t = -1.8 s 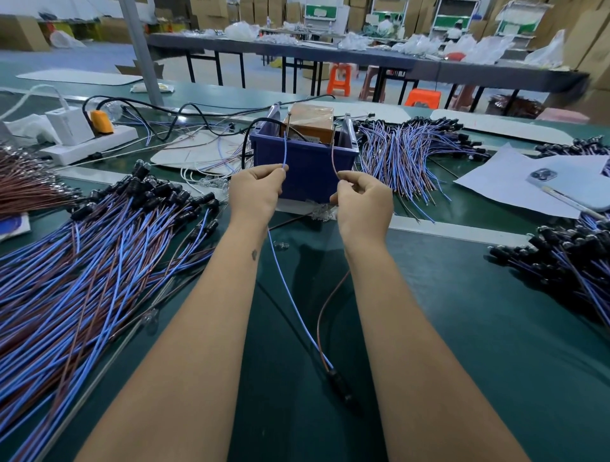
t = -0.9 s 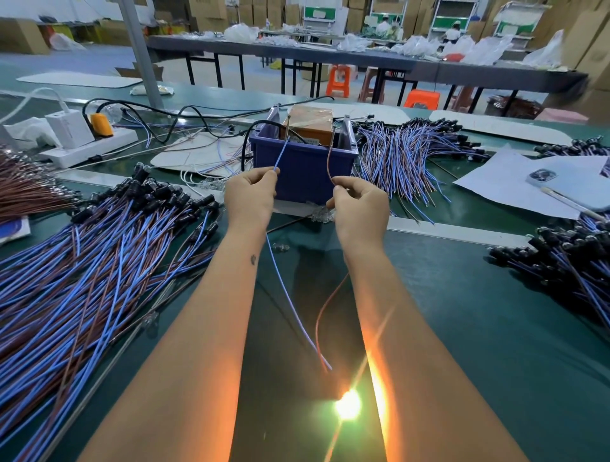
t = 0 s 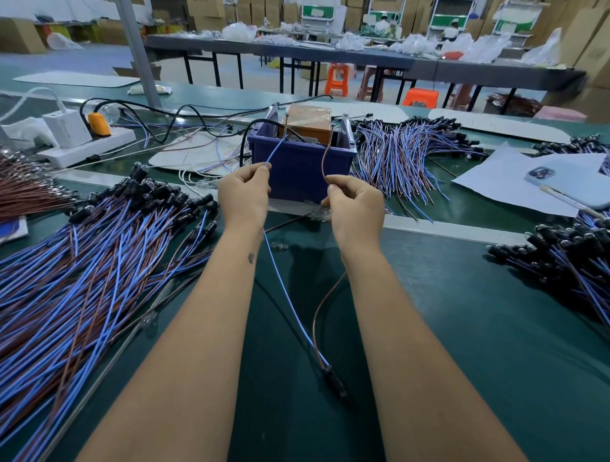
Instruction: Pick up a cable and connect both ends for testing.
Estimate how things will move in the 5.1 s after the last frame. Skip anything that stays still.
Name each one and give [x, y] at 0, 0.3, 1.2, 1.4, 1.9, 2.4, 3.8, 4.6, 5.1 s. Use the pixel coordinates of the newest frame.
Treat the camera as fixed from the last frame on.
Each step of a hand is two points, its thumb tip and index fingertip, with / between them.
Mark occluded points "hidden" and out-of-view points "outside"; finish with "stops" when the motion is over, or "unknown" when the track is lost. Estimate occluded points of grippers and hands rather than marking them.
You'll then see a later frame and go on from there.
blue and brown cable with bulb socket: [270, 251] [269, 249] [267, 248] [267, 249] [279, 253] [288, 257] outside hidden hidden
blue and brown cable with bulb socket: hidden hidden hidden hidden hidden hidden hidden [145, 312] [249, 256]
left hand: [264, 169]/[274, 167] [262, 168]/[271, 165] [265, 169]/[271, 170] [264, 168]/[272, 169] [292, 172]/[305, 173] [278, 171]/[292, 171] [531, 370]/[569, 369] [217, 248]/[221, 242] [364, 228]/[381, 250]
right hand: [334, 187]/[324, 178] [335, 189]/[326, 178] [334, 192]/[327, 181] [334, 191]/[325, 181] [325, 183]/[328, 180] [316, 216]/[303, 197] outside [283, 274]/[279, 260] [327, 237]/[310, 237]

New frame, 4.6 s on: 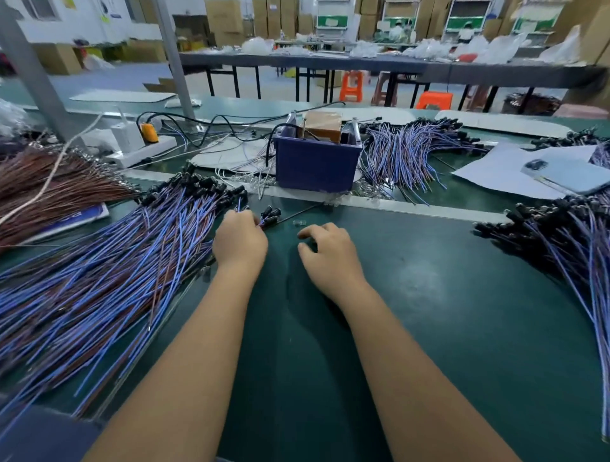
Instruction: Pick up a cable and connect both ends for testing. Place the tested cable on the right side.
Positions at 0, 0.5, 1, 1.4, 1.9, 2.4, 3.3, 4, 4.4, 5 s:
blue and brown cable with bulb socket: [197, 271] [278, 221] [381, 228] [329, 236] [336, 234] [347, 241] [357, 237] stops
left hand: [251, 224]/[253, 221] [361, 196]/[373, 211] [337, 211]/[350, 231] [327, 212]/[335, 209] [336, 235]/[341, 218] [325, 218]/[330, 205] [297, 205]/[300, 196] stops
right hand: [302, 242]/[299, 233] [336, 210]/[323, 209] [362, 207]/[348, 214] [336, 214]/[333, 226] [336, 222]/[334, 229] [349, 215]/[345, 217] [359, 213]/[355, 203] stops

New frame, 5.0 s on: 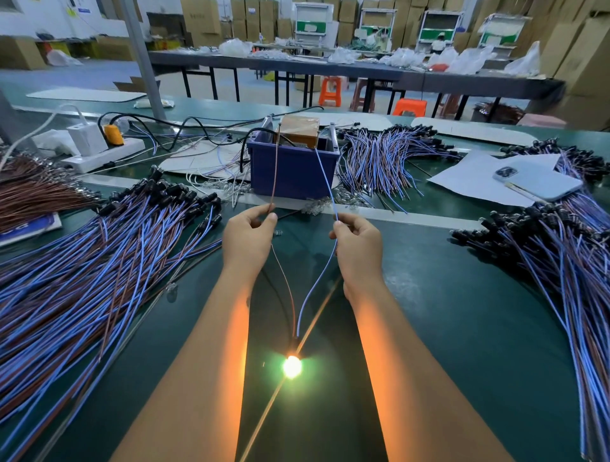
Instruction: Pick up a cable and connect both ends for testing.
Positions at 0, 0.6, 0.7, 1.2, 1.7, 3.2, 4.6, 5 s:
blue and brown cable with bulb socket: [335, 248] [311, 251] [305, 248] [289, 213] [460, 262] hidden hidden hidden
blue and brown cable with bulb socket: hidden hidden hidden hidden hidden [174, 273] [294, 254] [288, 263]
left hand: [271, 212]/[272, 202] [302, 213]/[310, 218] [296, 211]/[301, 215] [274, 208]/[272, 213] [463, 271]/[467, 267] [223, 225]/[226, 222] [276, 236]/[273, 263] [256, 215]/[268, 232]
right hand: [339, 223]/[332, 213] [302, 225]/[309, 221] [306, 224]/[304, 221] [328, 209]/[315, 203] [472, 191]/[450, 208] [298, 249]/[292, 243] [300, 257]/[304, 252] [301, 257]/[303, 253]

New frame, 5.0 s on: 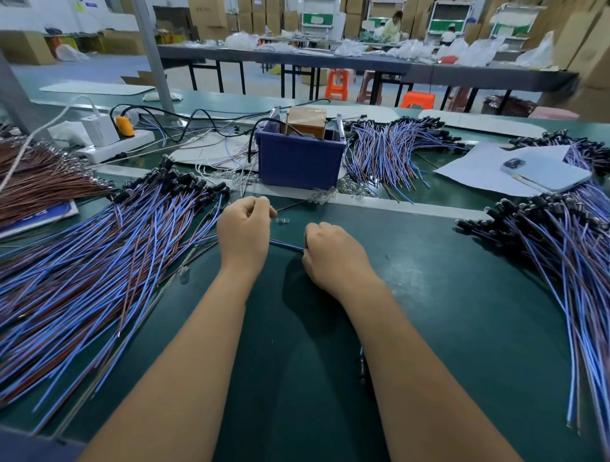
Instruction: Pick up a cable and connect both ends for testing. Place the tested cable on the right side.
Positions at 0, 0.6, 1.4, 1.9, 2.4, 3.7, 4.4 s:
blue and brown cable with bulb socket: [295, 249] [327, 237] [358, 243] [341, 229] stops
left hand: [265, 202]/[276, 218] [313, 217]/[325, 217] [277, 208]/[284, 210] [270, 202]/[276, 203] [269, 200]/[275, 200] [278, 201]/[285, 200] [283, 204]/[289, 202]
right hand: [308, 244]/[310, 240] [327, 214]/[325, 202] [361, 214]/[355, 204] [343, 215]/[340, 207] [336, 215]/[333, 205] stops

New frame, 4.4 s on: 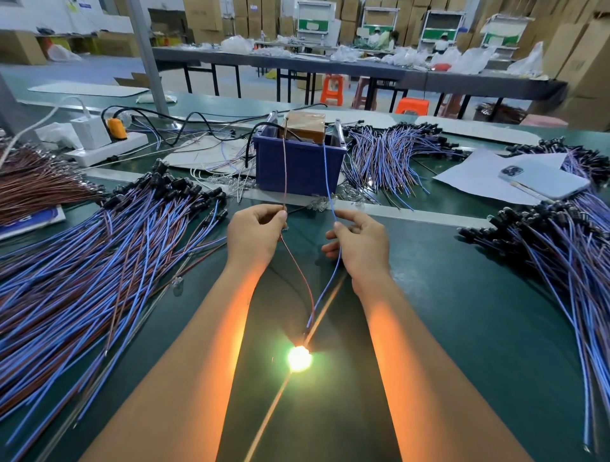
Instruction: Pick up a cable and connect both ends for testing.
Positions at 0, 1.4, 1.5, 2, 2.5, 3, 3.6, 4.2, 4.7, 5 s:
blue and brown cable with bulb socket: [339, 238] [275, 213] [268, 208] [329, 229] [439, 258] [574, 322] hidden hidden hidden hidden
blue and brown cable with bulb socket: [168, 265] [168, 265] [168, 265] [168, 265] [168, 265] [168, 265] [158, 271] [203, 240] [269, 253] [346, 245]
left hand: [282, 211]/[289, 209] [265, 199]/[260, 204] [267, 201]/[258, 204] [314, 239]/[309, 244] [435, 303]/[447, 304] [562, 360]/[583, 354] [271, 245]/[271, 226] [269, 197]/[279, 195] [339, 224]/[326, 277] [384, 286]/[382, 329]
right hand: [339, 225]/[334, 209] [285, 238]/[285, 204] [301, 226]/[293, 204] [363, 210]/[354, 204] [434, 220]/[418, 228] [591, 278]/[587, 258] [302, 243]/[304, 224] [304, 234]/[292, 238] [324, 212]/[297, 231] [335, 220]/[328, 206]

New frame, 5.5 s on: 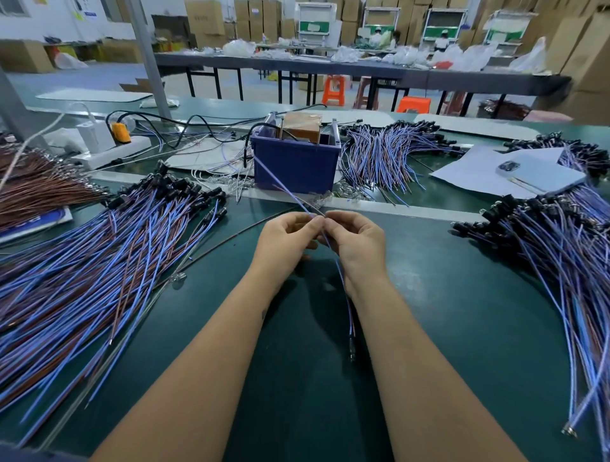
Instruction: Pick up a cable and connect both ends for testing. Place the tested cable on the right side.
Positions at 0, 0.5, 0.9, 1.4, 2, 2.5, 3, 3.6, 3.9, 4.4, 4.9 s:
blue and brown cable with bulb socket: [328, 243] [316, 246] [278, 237] [268, 221] [276, 230] [271, 223] [267, 220] [259, 220] [258, 221] [260, 220] [306, 226]
left hand: [321, 218]/[324, 223] [305, 224]/[317, 219] [273, 224]/[278, 206] [269, 215]/[255, 196] [276, 223]/[272, 204] [270, 217]/[261, 198] [266, 216]/[260, 199] [257, 214]/[259, 202] [256, 215]/[252, 200] [258, 214]/[255, 199] [297, 216]/[307, 212]
right hand: [324, 223]/[323, 219] [324, 224]/[318, 223] [350, 220]/[337, 206] [347, 220]/[342, 208] [347, 220]/[341, 207] [354, 220]/[347, 209] [357, 223]/[349, 211] [360, 226]/[354, 212] [361, 227]/[354, 212] [359, 224]/[352, 210] [303, 228]/[302, 218]

